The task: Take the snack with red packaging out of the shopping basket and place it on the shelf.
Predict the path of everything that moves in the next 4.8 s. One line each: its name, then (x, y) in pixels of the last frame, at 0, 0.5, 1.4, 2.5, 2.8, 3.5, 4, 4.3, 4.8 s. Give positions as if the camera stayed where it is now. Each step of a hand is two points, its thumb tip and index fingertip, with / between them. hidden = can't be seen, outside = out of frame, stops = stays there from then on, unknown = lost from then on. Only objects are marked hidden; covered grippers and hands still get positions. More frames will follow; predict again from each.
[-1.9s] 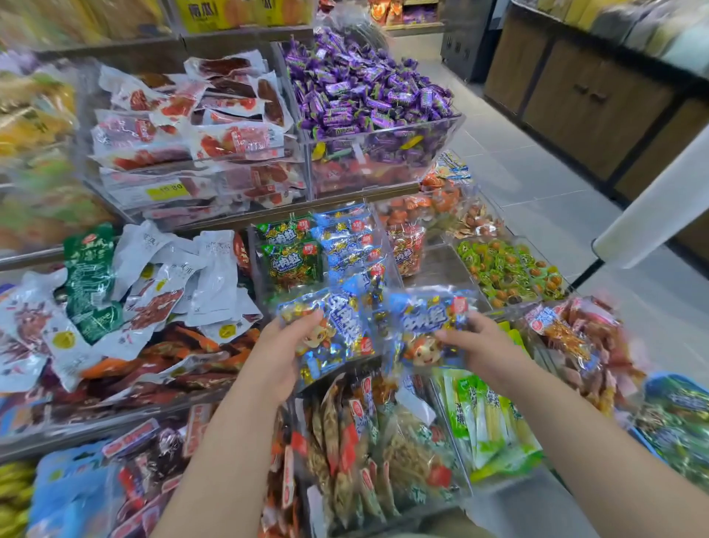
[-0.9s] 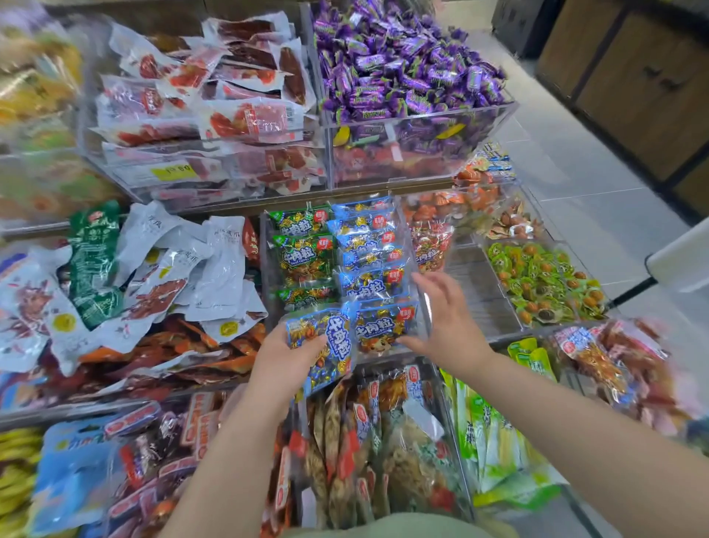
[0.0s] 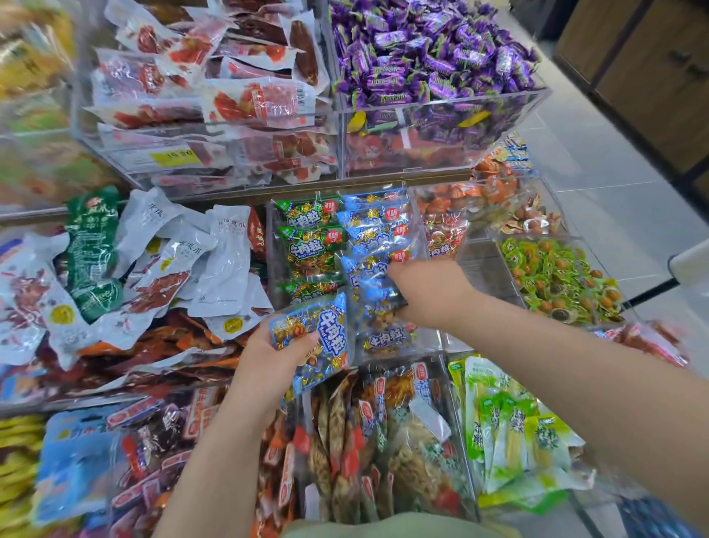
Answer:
blue beef cubes packet: (314, 339) (327, 343) (365, 307) (389, 301) (385, 298) stops
blue beef cubes packet: (377, 291) (366, 282) (382, 268) stops
left hand: (316, 332)/(309, 316) (329, 337)/(328, 323) (365, 311)/(345, 302) (408, 340)/(359, 263) (411, 336)/(352, 259) (395, 349)/(341, 264) (403, 344)/(347, 266) (404, 339)/(345, 265) (400, 340)/(345, 276)
right hand: (398, 300)/(399, 280) (389, 320)/(352, 254) (397, 318)/(392, 283) (422, 341)/(399, 290) (416, 340)/(400, 265) (396, 353)/(393, 270) (400, 341)/(393, 255) (398, 339)/(397, 256) (401, 338)/(413, 255)

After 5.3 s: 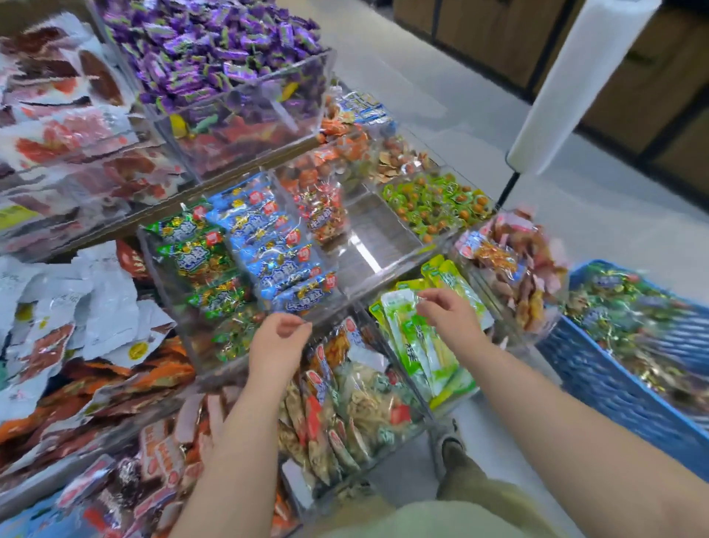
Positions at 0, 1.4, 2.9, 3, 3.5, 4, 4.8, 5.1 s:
green beef cubes packet: hidden (633, 313) (645, 293) (627, 291) (615, 280) hidden hidden hidden
green beef cubes packet: hidden (690, 302) (658, 307) (647, 311) (701, 303) (604, 279) (622, 336) (543, 375)
green beef cubes packet: hidden (599, 287) (599, 287) (599, 287) (599, 287) (608, 289) (692, 342) (648, 373)
left hand: (306, 321)/(303, 323) (644, 353)/(647, 360) (649, 289)/(637, 288) (628, 288)/(617, 286) (621, 271)/(605, 275) (622, 271)/(603, 266) (670, 323)/(597, 312) (575, 354)/(499, 363)
right hand: (418, 305)/(416, 297) outside (680, 300)/(683, 309) (660, 303)/(667, 312) outside (630, 286)/(636, 290) outside (660, 368)/(662, 356)

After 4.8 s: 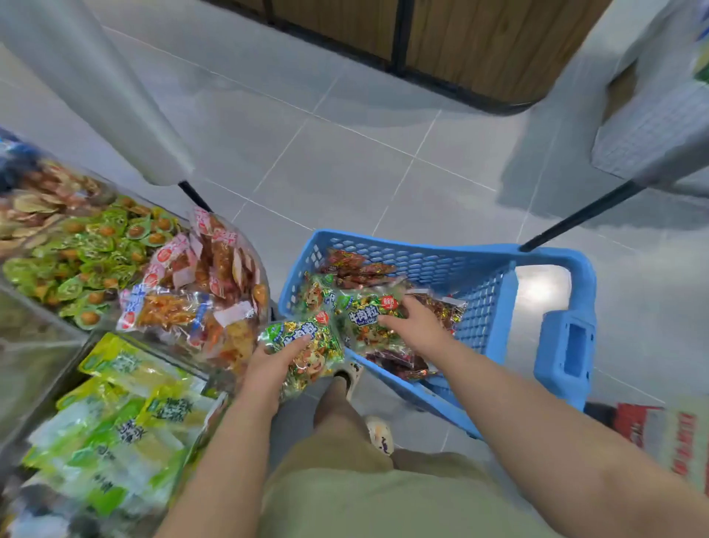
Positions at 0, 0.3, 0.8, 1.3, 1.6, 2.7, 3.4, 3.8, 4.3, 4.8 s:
green beef cubes packet: (302, 348) (224, 451) outside outside outside outside outside outside outside outside
green beef cubes packet: (370, 316) (327, 384) outside outside outside outside outside outside outside hidden
left hand: (317, 330)/(282, 328) (216, 434)/(184, 455) outside outside unknown
right hand: (376, 314)/(392, 290) (325, 381)/(345, 348) (46, 533)/(101, 460) outside outside outside outside outside outside outside

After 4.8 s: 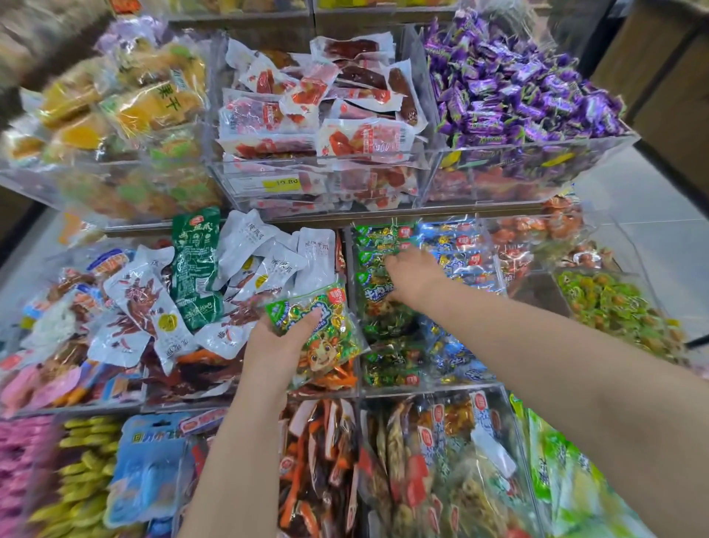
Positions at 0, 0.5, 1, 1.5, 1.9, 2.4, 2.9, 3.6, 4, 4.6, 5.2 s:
green beef cubes packet: (318, 332) (317, 334) (332, 324) (393, 306) (388, 288) (383, 301) (383, 301) (383, 301) (383, 301) hidden hidden
left hand: (314, 302)/(277, 297) (319, 304)/(296, 299) (326, 323)/(318, 297) (345, 316)/(333, 302) (365, 338)/(320, 278) (368, 340)/(321, 277) (367, 338)/(320, 277) (365, 340)/(321, 279) (470, 406)/(456, 394) outside outside
right hand: (389, 293)/(392, 260) (375, 298)/(358, 251) (360, 297)/(356, 241) (401, 312)/(397, 286) (414, 277)/(405, 273) (383, 302)/(358, 265) (374, 309)/(359, 256) (411, 355)/(407, 363) outside outside outside

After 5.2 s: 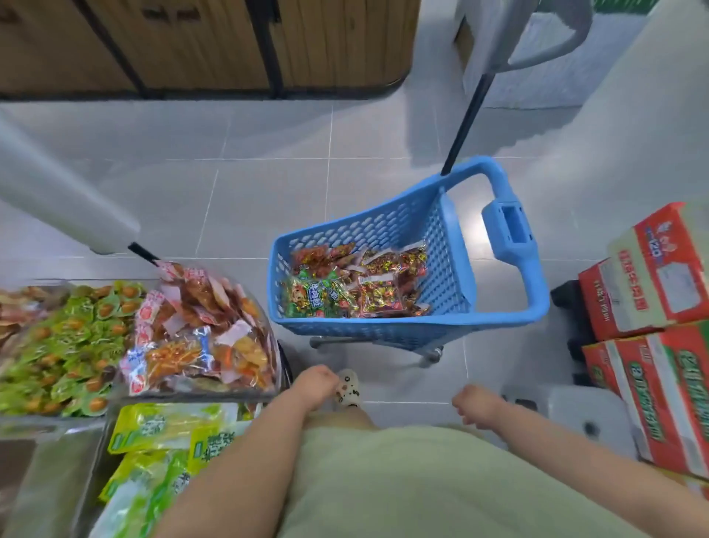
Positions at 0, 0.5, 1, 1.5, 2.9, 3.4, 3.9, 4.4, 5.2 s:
green beef cubes packet: (314, 295) (314, 295) (303, 289) (306, 273) (310, 294) hidden hidden hidden hidden
green beef cubes packet: hidden hidden hidden hidden (317, 290) (293, 315) (289, 308) (269, 307) outside
green beef cubes packet: hidden hidden hidden hidden (287, 256) (295, 280) (334, 239) (322, 280) (251, 507)
left hand: (332, 382)/(336, 390) (305, 303)/(307, 310) (271, 300)/(278, 300) (294, 278)/(291, 287) (317, 288)/(310, 286) (295, 313)/(282, 313) (293, 300)/(279, 298) (273, 290)/(236, 305) outside
right hand: (460, 399)/(461, 404) (377, 303)/(375, 305) (317, 287)/(314, 273) (320, 273)/(325, 271) (302, 270)/(314, 273) (302, 276)/(303, 274) (355, 235)/(352, 229) (340, 259)/(336, 252) (245, 516)/(245, 476)

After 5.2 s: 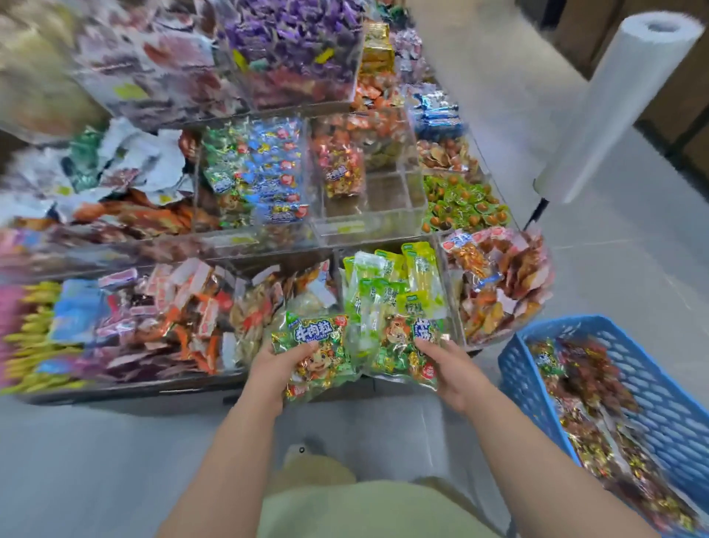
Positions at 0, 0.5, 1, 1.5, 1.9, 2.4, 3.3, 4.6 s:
green beef cubes packet: hidden hidden hidden hidden hidden hidden (132, 205) (171, 161)
green beef cubes packet: (316, 353) (145, 316) (129, 256) (139, 212) (136, 192) (139, 189) (217, 191) hidden
green beef cubes packet: (407, 345) (264, 293) (200, 149) (224, 179) (223, 177) (223, 177) hidden hidden
left hand: (323, 341)/(292, 338) (129, 306)/(135, 305) (99, 243)/(135, 245) (115, 198)/(146, 209) (116, 183)/(139, 189) (120, 175)/(144, 188) (109, 163)/(119, 191) (144, 156)/(173, 158)
right hand: (410, 341)/(419, 336) (249, 287)/(286, 282) (199, 152)/(216, 132) (222, 191)/(205, 163) (230, 194)/(193, 156) (173, 144)/(179, 145) (225, 190)/(214, 172) (167, 172)/(184, 177)

